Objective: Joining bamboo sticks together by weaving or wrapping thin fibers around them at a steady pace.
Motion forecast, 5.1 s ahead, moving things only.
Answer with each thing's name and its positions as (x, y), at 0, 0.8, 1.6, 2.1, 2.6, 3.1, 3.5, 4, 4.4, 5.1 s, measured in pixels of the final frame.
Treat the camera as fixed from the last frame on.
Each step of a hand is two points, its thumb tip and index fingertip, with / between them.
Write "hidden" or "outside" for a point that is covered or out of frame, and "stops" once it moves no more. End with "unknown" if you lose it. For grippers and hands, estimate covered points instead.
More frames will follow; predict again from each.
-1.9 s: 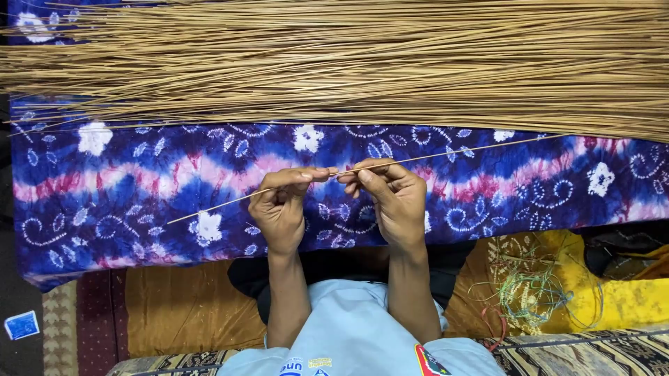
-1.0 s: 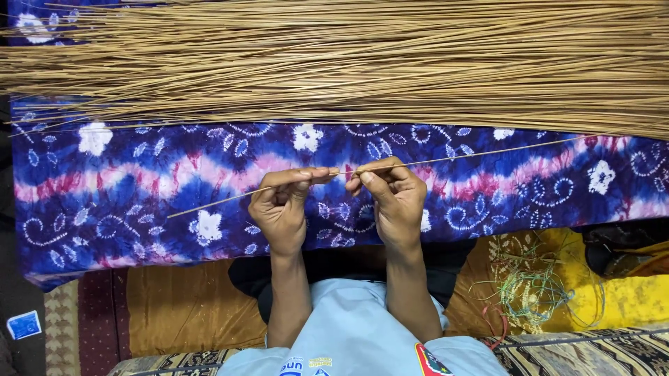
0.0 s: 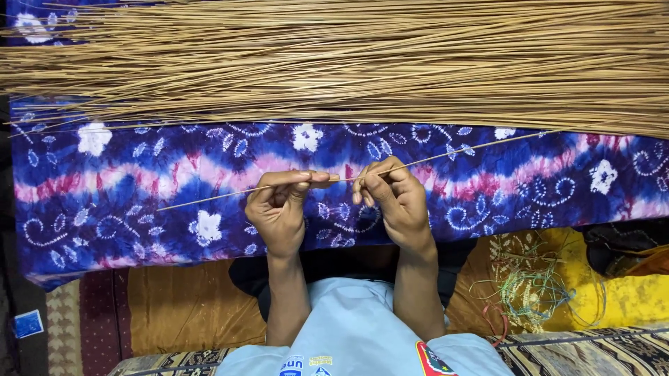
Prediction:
long thin bamboo stick: (372, 175) (379, 174) (376, 174) (378, 171) (376, 172) (376, 165) (378, 167) (377, 168) (378, 167) (374, 162)
left hand: (310, 177)/(310, 177) (297, 173)/(300, 175) (306, 179)/(307, 179) (308, 176)/(308, 176) (300, 179)/(299, 178) (295, 176)/(297, 176) (296, 176)/(297, 177) (305, 174)/(306, 175) (303, 172)/(304, 173) (296, 169)/(297, 169)
right hand: (370, 175)/(364, 186) (363, 182)/(356, 184) (367, 177)/(364, 177) (366, 176)/(367, 175) (365, 178)/(366, 176) (360, 167)/(356, 165) (363, 175)/(350, 170) (361, 174)/(358, 172) (361, 174)/(359, 169) (359, 166)/(357, 168)

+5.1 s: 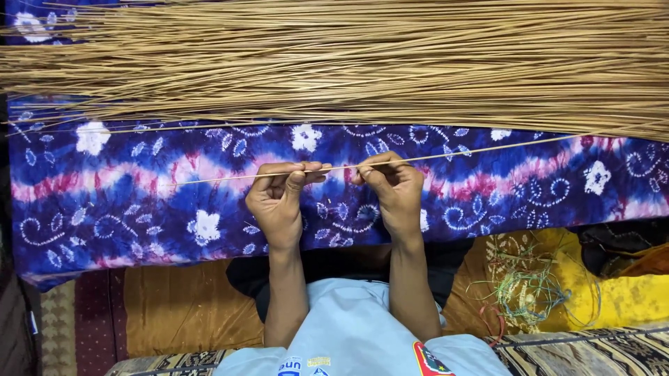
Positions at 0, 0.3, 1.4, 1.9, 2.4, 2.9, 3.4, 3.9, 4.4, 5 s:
long thin bamboo stick: (376, 163) (376, 159) (379, 144) (376, 144) (377, 145) (379, 146) (377, 145) (377, 145) (375, 146) (372, 148)
left hand: (298, 170)/(299, 169) (295, 164)/(295, 163) (336, 150)/(337, 148) (334, 150)/(334, 149) (340, 151)/(340, 148) (334, 150)/(338, 150) (343, 154)/(339, 140) (325, 145)/(327, 149) (329, 147)/(330, 148) (333, 152)/(340, 153)
right hand: (360, 167)/(359, 169) (388, 156)/(371, 151) (373, 136)/(357, 141) (374, 138)/(358, 142) (372, 138)/(358, 143) (370, 141)/(355, 144) (374, 139)/(358, 143) (374, 139)/(358, 143) (363, 140)/(350, 144) (354, 147)/(345, 155)

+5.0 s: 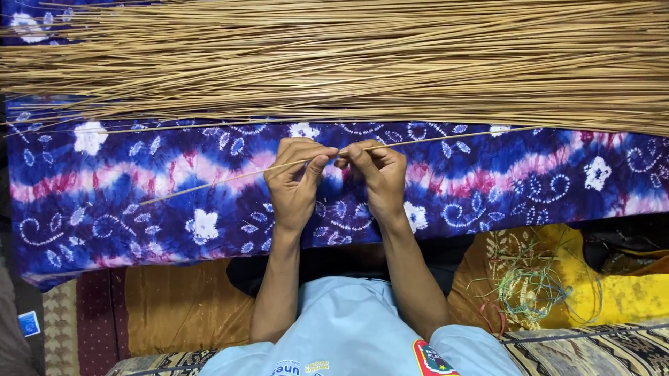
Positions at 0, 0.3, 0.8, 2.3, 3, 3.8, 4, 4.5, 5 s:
long thin bamboo stick: (368, 148) (367, 150) (365, 151) (346, 149) (347, 158) (349, 162) (348, 166) stops
left hand: (328, 153)/(336, 153) (326, 152)/(334, 152) (319, 151)/(327, 153) (314, 151)/(318, 151) (315, 157)/(321, 161) (324, 160)/(329, 161) (333, 163)/(337, 165) (318, 160)/(323, 165) (332, 164)/(335, 169)
right hand: (350, 148)/(341, 156) (341, 154)/(336, 156) (342, 155)/(337, 155) (375, 142)/(364, 140) (371, 155)/(368, 148) (391, 154)/(380, 143) (382, 159)/(374, 149) (394, 159)/(391, 145) (392, 160)/(387, 150)

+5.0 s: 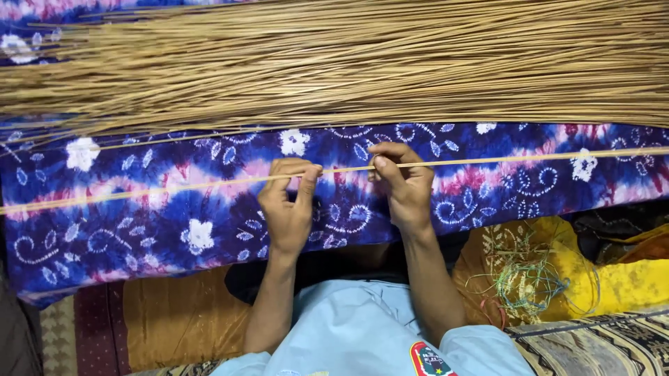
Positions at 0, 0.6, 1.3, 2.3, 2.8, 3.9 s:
left hand: (317, 166)/(320, 171) (295, 172)/(304, 171) (292, 178)/(302, 180) (293, 174)/(303, 174) (298, 178)/(307, 179) (298, 177)/(306, 179)
right hand: (377, 159)/(372, 148) (410, 151)/(388, 146) (378, 169)/(376, 169) (383, 161)/(362, 163) (370, 161)/(361, 169) (385, 164)/(383, 164)

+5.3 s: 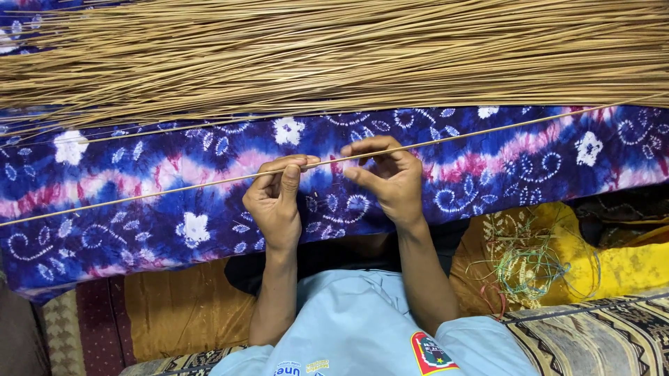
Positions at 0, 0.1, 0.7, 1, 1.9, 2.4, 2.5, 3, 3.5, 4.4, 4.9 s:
right hand: (339, 173)/(351, 148) (379, 152)/(364, 140) (370, 146)/(359, 158) (360, 148)/(350, 160) (327, 190)/(330, 203) (317, 212)/(322, 221) (319, 212)/(325, 222) (369, 145)/(368, 168) (366, 148)/(364, 155) (363, 154)/(353, 155) (382, 156)/(372, 159)

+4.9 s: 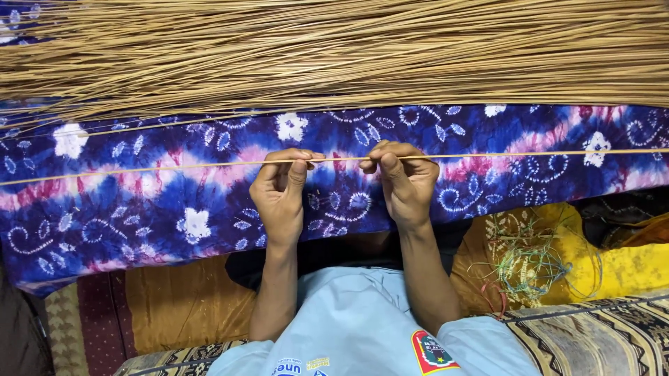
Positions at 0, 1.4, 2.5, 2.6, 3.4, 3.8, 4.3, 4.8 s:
long thin bamboo stick: (337, 159) (336, 157) (344, 161) (346, 162) (326, 165) (332, 165) (322, 163) (329, 158)
left hand: (303, 161)/(308, 160) (292, 164)/(295, 172) (317, 158)/(315, 152) (312, 156)/(309, 152) (305, 162)/(297, 162) (296, 162)/(287, 166) (303, 163)/(294, 168) (304, 162)/(296, 165)
right hand: (384, 155)/(374, 158) (396, 149)/(384, 153) (372, 155)/(369, 143) (382, 152)/(375, 137) (398, 154)/(384, 147) (359, 179)/(369, 163) (388, 149)/(375, 158) (361, 166)/(372, 145)

